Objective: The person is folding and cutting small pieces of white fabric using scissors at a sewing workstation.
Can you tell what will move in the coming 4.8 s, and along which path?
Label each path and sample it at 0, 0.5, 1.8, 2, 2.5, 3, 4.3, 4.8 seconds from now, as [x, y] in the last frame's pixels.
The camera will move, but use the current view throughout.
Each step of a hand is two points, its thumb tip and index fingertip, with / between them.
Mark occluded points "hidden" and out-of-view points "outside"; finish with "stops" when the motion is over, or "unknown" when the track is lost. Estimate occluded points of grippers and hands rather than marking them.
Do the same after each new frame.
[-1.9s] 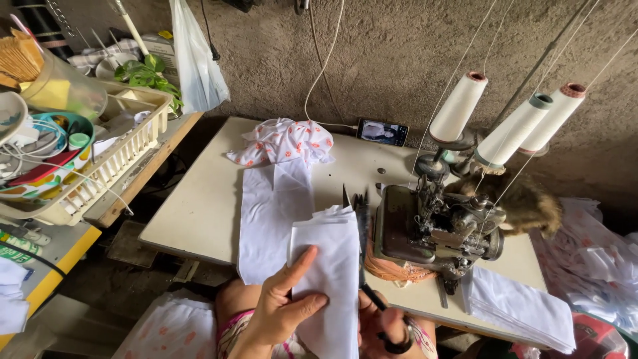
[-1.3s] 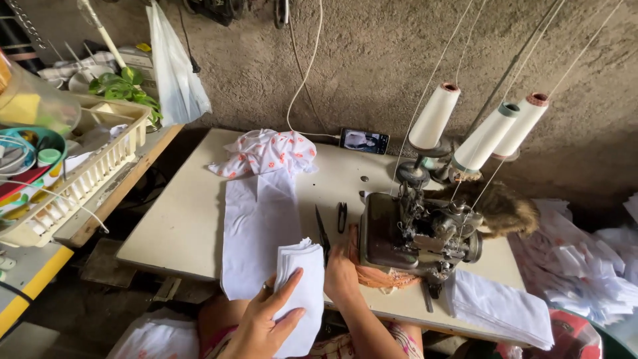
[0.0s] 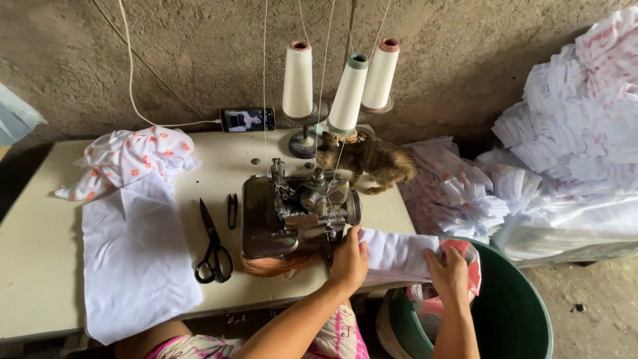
white fabric piece: [138, 257] [138, 257] [149, 259] [153, 262] [128, 271] [132, 274] [109, 280] [113, 286]
left hand: [363, 243]/[362, 229] [398, 290]/[394, 224] [124, 266]/[90, 275] [122, 268]/[103, 273] [139, 271]/[128, 268] [166, 232]/[152, 215] [174, 301]/[178, 304] [181, 310]/[156, 295]
right hand: [428, 250]/[436, 263] [414, 238]/[413, 226] [248, 304]/[240, 294] [202, 293]/[205, 265] [178, 307]/[177, 281] [182, 303]/[179, 285] [197, 305]/[189, 288] [162, 292]/[156, 290]

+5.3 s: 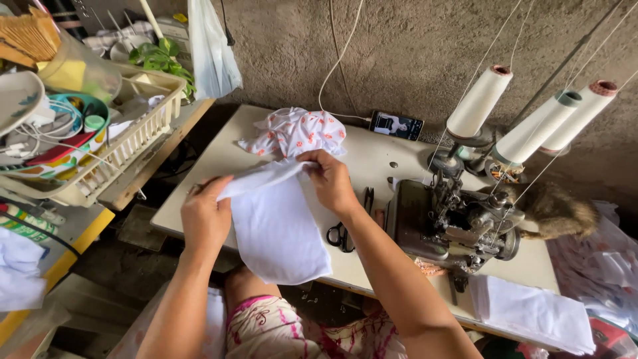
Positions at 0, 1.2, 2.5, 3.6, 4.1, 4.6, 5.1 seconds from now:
black tailor scissors: [339, 233] [339, 233] [339, 233] [339, 233] [339, 233] [349, 223] [360, 311]
white fabric piece: [274, 194] [285, 245] [279, 246] [270, 236] [273, 235] [282, 230] [280, 226]
left hand: [225, 194]/[231, 177] [252, 228]/[245, 232] [247, 236]/[250, 227] [252, 252]/[237, 251] [295, 218]/[287, 199] [298, 208]/[284, 190] [308, 257]/[307, 243]
right hand: [306, 167]/[300, 159] [306, 212]/[313, 206] [324, 220]/[323, 212] [267, 230]/[283, 201] [284, 251]/[299, 223] [343, 253]/[358, 236] [371, 316]/[363, 336]

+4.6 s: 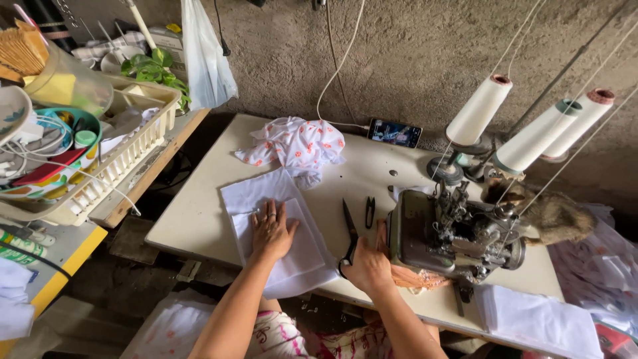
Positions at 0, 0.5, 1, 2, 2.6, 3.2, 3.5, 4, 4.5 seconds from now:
black tailor scissors: [352, 237] [369, 335] [349, 336] [329, 293] [328, 286] [333, 280] [335, 272] [347, 256] [341, 221]
white fabric piece: [282, 244] [280, 242] [278, 243] [277, 243] [281, 247] [293, 260] [297, 264] [298, 266] [290, 269]
left hand: [298, 221]/[283, 203] [310, 272]/[309, 258] [305, 263]/[306, 261] [293, 264]/[296, 234] [300, 271]/[302, 246] [309, 290]/[310, 262] [316, 299]/[314, 270] [301, 299]/[311, 280] [277, 257]/[283, 268]
right hand: [345, 267]/[360, 249] [377, 333]/[369, 354] [362, 324]/[348, 358] [348, 282]/[336, 314] [351, 274]/[332, 308] [347, 273]/[335, 301] [357, 268]/[329, 299] [337, 265]/[348, 282] [344, 287]/[337, 243]

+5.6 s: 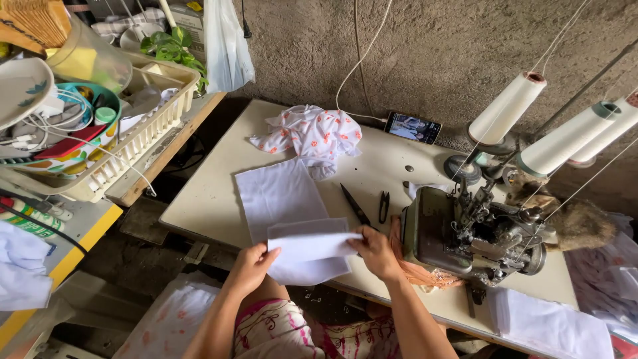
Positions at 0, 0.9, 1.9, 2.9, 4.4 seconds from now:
black tailor scissors: [360, 214] [360, 214] [360, 214] [405, 305] [374, 304]
white fabric piece: [311, 242] [310, 244] [319, 237] [307, 247] [316, 207]
left hand: [278, 251]/[275, 263] [276, 239]/[271, 240] [313, 235]/[309, 223] [299, 236]/[311, 215] [312, 220]/[292, 180]
right hand: [349, 240]/[351, 242] [335, 220]/[343, 223] [334, 245]/[349, 219] [431, 349]/[420, 334] [421, 335]/[382, 323]

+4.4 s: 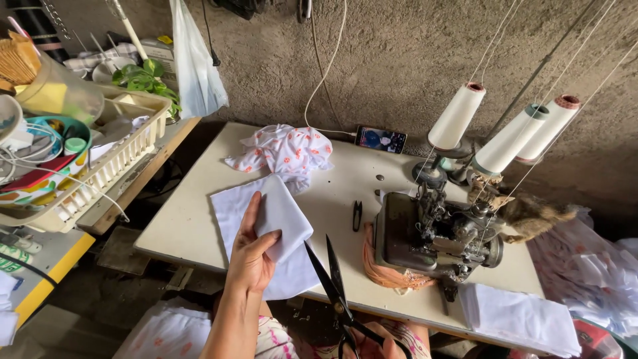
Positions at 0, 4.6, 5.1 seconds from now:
white fabric piece: [282, 219] [336, 268] [338, 269]
left hand: [277, 232]/[258, 195] [318, 271]/[313, 244] [328, 269]/[322, 238]

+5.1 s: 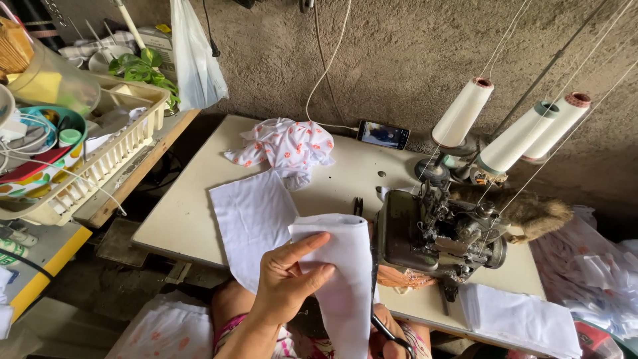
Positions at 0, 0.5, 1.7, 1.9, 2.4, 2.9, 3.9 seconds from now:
black tailor scissors: hidden [363, 288] [340, 230] stops
white fabric piece: [341, 271] [332, 278] [447, 344] [534, 331] [527, 319] [529, 322] [512, 312]
left hand: [331, 271]/[325, 239] [323, 280]/[323, 251] [416, 300]/[446, 325] [479, 304]/[492, 315] [481, 308]/[481, 313] [481, 306]/[483, 309] [424, 336]/[430, 324]

